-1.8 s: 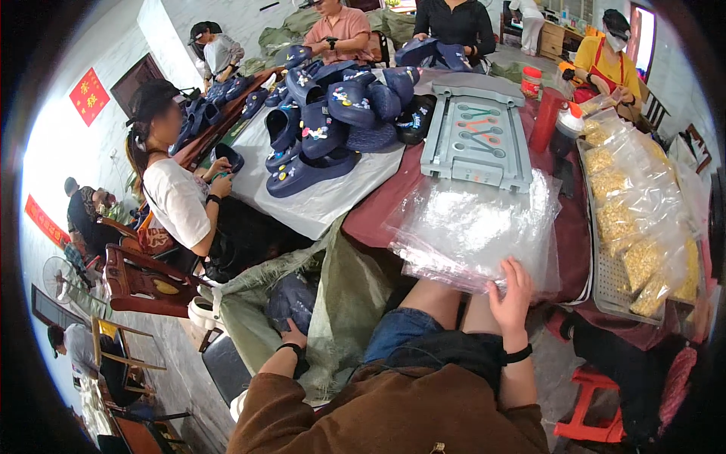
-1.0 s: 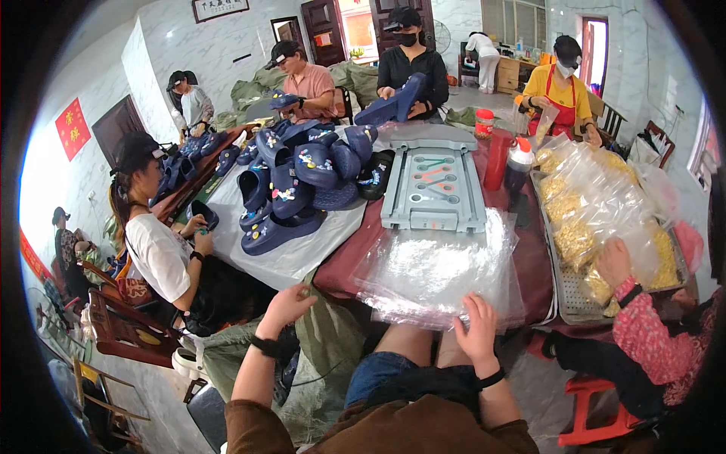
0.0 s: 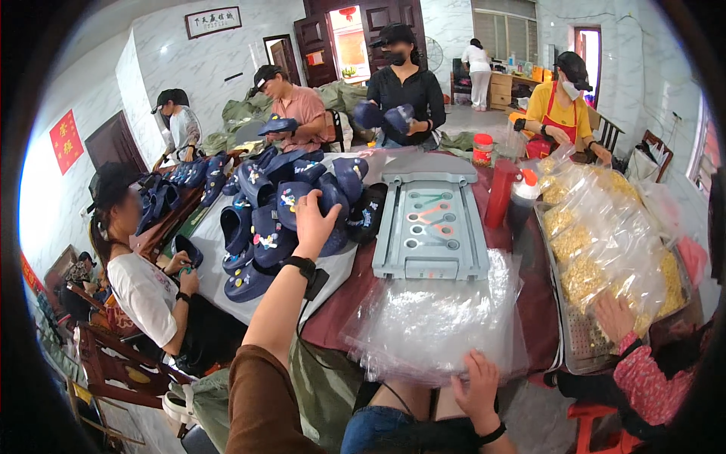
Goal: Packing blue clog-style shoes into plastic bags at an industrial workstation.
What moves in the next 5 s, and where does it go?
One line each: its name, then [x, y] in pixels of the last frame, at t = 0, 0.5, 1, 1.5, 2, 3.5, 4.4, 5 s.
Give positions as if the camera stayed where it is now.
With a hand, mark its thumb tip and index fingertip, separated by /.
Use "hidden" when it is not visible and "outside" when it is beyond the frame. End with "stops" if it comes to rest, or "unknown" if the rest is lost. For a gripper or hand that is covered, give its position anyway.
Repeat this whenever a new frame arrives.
navy clog with flower charms: [349, 177] [343, 175] [338, 189] [416, 239] [439, 308] [393, 336] [426, 320] [418, 329]
navy clog with cartoon charms: [334, 197] [341, 203] [348, 208] [410, 299] [409, 339] [458, 323] [468, 329] [457, 320]
left hand: [337, 206]/[318, 192] [357, 192]/[323, 180] [335, 218]/[307, 213] [335, 268]/[357, 264] [381, 270]/[378, 272] [382, 366]/[364, 335] [420, 354]/[400, 332] [433, 370]/[428, 353]
right hand: [456, 380]/[467, 358] [450, 384]/[464, 363] [451, 381]/[463, 360] [459, 379]/[480, 346] [475, 361]/[501, 336] [443, 365]/[455, 346] [465, 353]/[461, 345] [419, 395]/[481, 346]

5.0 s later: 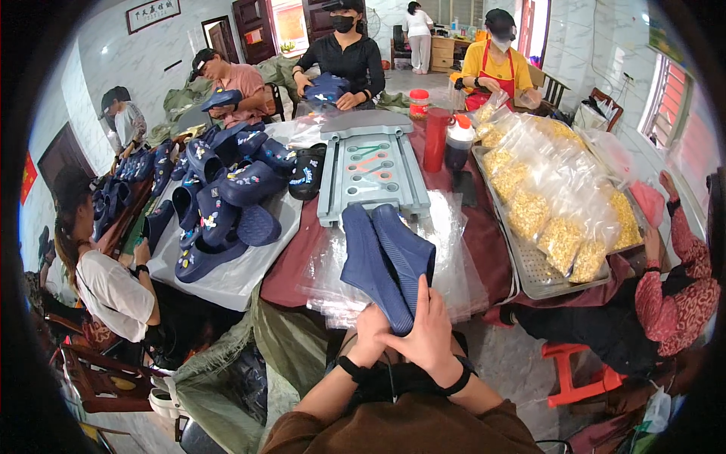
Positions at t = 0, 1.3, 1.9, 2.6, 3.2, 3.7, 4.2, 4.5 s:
navy clog with flower charms: [370, 268] [459, 258] [464, 258] [462, 257] [467, 258] [474, 269] [429, 301] [444, 306]
navy clog with cartoon charms: [407, 257] [483, 238] [488, 236] [487, 235] [492, 235] [505, 226] [455, 269] [468, 275]
clear plastic bag: hidden [381, 274] [384, 273] [313, 234] [370, 221] [368, 233] [373, 232] [366, 233]
left hand: [393, 312]/[386, 296] [359, 295]/[362, 275] [361, 265]/[358, 265] [279, 298]/[287, 299] [382, 265]/[376, 262] [383, 274]/[387, 265] [386, 277]/[388, 260] [385, 283]/[390, 267]
right hand: [382, 334]/[432, 274] [496, 304]/[502, 278] [499, 305]/[503, 281] [497, 304]/[502, 279] [501, 309]/[508, 282] [532, 334]/[529, 289] [501, 346]/[491, 303] [497, 343]/[501, 301]

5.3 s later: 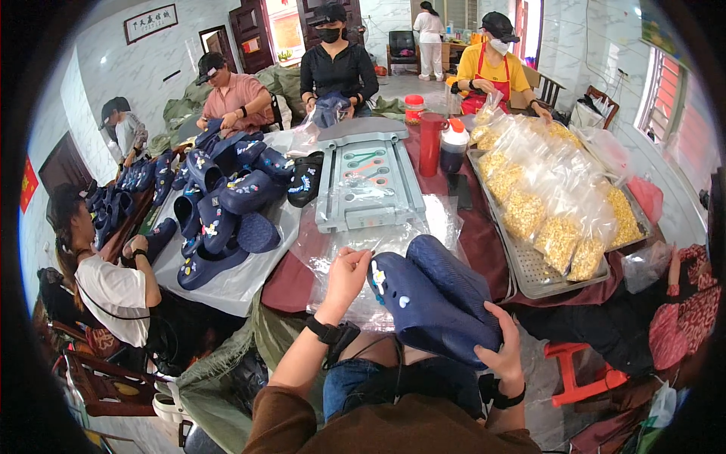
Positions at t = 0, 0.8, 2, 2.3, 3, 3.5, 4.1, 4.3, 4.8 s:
navy clog with flower charms: [428, 310] [417, 312] [410, 303] [404, 296] [349, 276] [353, 278] [341, 265] [340, 266] [375, 268]
navy clog with cartoon charms: [451, 277] [442, 279] [436, 275] [440, 273] [382, 262] [387, 268] [380, 268] [380, 270] [416, 264]
clear plastic bag: [357, 235] [360, 222] [371, 236] [387, 259] [356, 255] [362, 251] [360, 247] [360, 248] [392, 262]
left hand: [370, 256]/[369, 254] [399, 273]/[403, 258] [365, 280]/[356, 268] [365, 300]/[374, 288] [370, 325]/[323, 304] [397, 351]/[330, 302] [377, 332]/[314, 289] [370, 337]/[306, 280] [405, 339]/[377, 295]
right hand: [477, 349]/[488, 305] [457, 351]/[471, 312] [447, 340]/[463, 303] [439, 331]/[457, 295] [378, 329]/[393, 288] [420, 276]/[423, 263] [407, 338]/[422, 275] [400, 342]/[415, 281] [427, 330]/[445, 301]

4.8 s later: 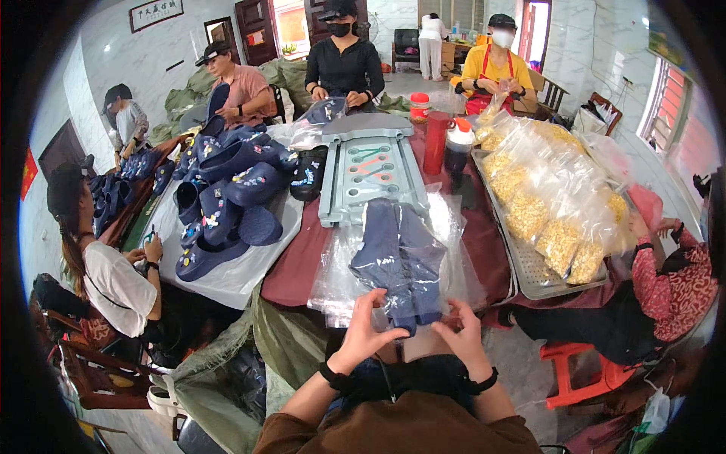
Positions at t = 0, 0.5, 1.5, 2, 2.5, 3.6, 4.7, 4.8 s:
navy clog with flower charms: [380, 263] [378, 259] [369, 260] [367, 261] [369, 260] [361, 261] [361, 255] [360, 255]
navy clog with cartoon charms: [421, 261] [419, 255] [409, 256] [406, 257] [409, 257] [406, 258] stops
clear plastic bag: [397, 259] [397, 256] [387, 260] [386, 263] [388, 264] [385, 266] [382, 260] [382, 261]
left hand: [408, 336]/[381, 291] [397, 314]/[376, 314] [366, 325]/[356, 297] [378, 339]/[338, 297] [394, 334]/[354, 293] [377, 337]/[360, 325] [405, 341]/[354, 293] [402, 337]/[351, 293]
right hand: [430, 327]/[447, 299] [404, 334]/[442, 283] [395, 332]/[429, 285] [435, 320]/[446, 292] [454, 316]/[456, 306] [448, 321]/[455, 305] [397, 357]/[407, 301] [396, 361]/[406, 303]

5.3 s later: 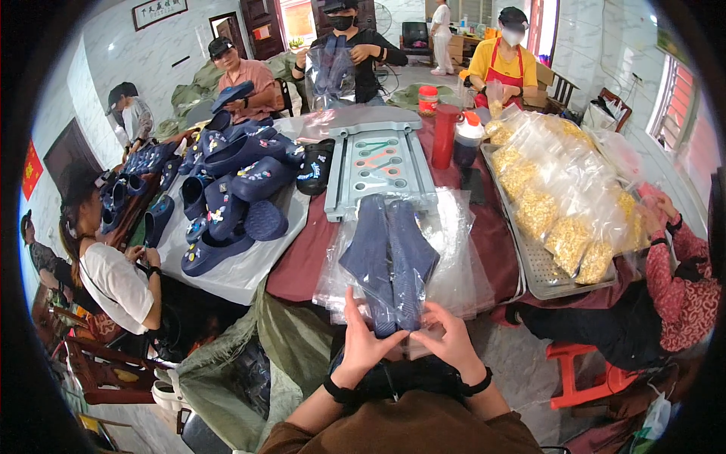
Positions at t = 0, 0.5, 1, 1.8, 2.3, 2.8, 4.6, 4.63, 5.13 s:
navy clog with flower charms: [368, 260] [377, 269] [379, 266] [376, 272] [378, 269] [380, 268] [370, 265] stops
navy clog with cartoon charms: [412, 261] [423, 269] stops
left hand: [405, 332]/[353, 289] [405, 346]/[395, 324] [402, 351]/[393, 330] [399, 345]/[391, 334] [381, 335]/[366, 344] [340, 331]/[345, 328] [389, 343]/[360, 347] [388, 344]/[360, 348] [377, 344]/[358, 315]
right hand: [413, 335]/[424, 302] [412, 343]/[418, 329] [420, 346]/[427, 338] [414, 345]/[437, 300] [404, 347]/[441, 290] [406, 343]/[443, 292] [469, 311]/[463, 301] [470, 310]/[462, 302] [467, 325]/[457, 308]

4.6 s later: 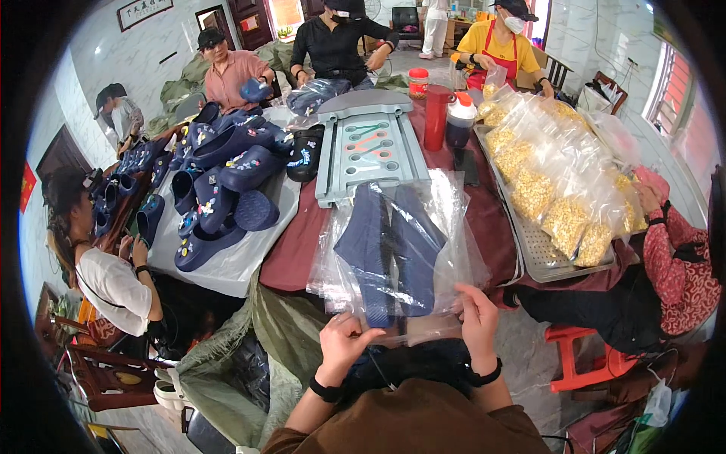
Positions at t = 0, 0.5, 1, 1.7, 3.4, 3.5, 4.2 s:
navy clog with flower charms: [363, 252] [365, 253] [365, 254] [365, 254] [334, 243] [320, 246] [233, 359]
navy clog with cartoon charms: [416, 249] [416, 251] [414, 252] [412, 251] [330, 280] [316, 287] [250, 375]
clear plastic bag: [390, 260] [390, 261] [390, 261] [389, 259] [331, 245] [318, 250] [241, 369]
left hand: [384, 332]/[356, 336] [373, 333]/[353, 303] [358, 326]/[351, 296] [375, 321]/[363, 294] [301, 308]/[286, 283] [286, 311]/[275, 284] [233, 379]/[204, 367]
right hand: [467, 295]/[459, 286] [465, 310]/[453, 293] [443, 306]/[450, 292] [458, 304]/[448, 291] [406, 298]/[413, 278] [406, 299]/[413, 278] [409, 299]/[419, 273]

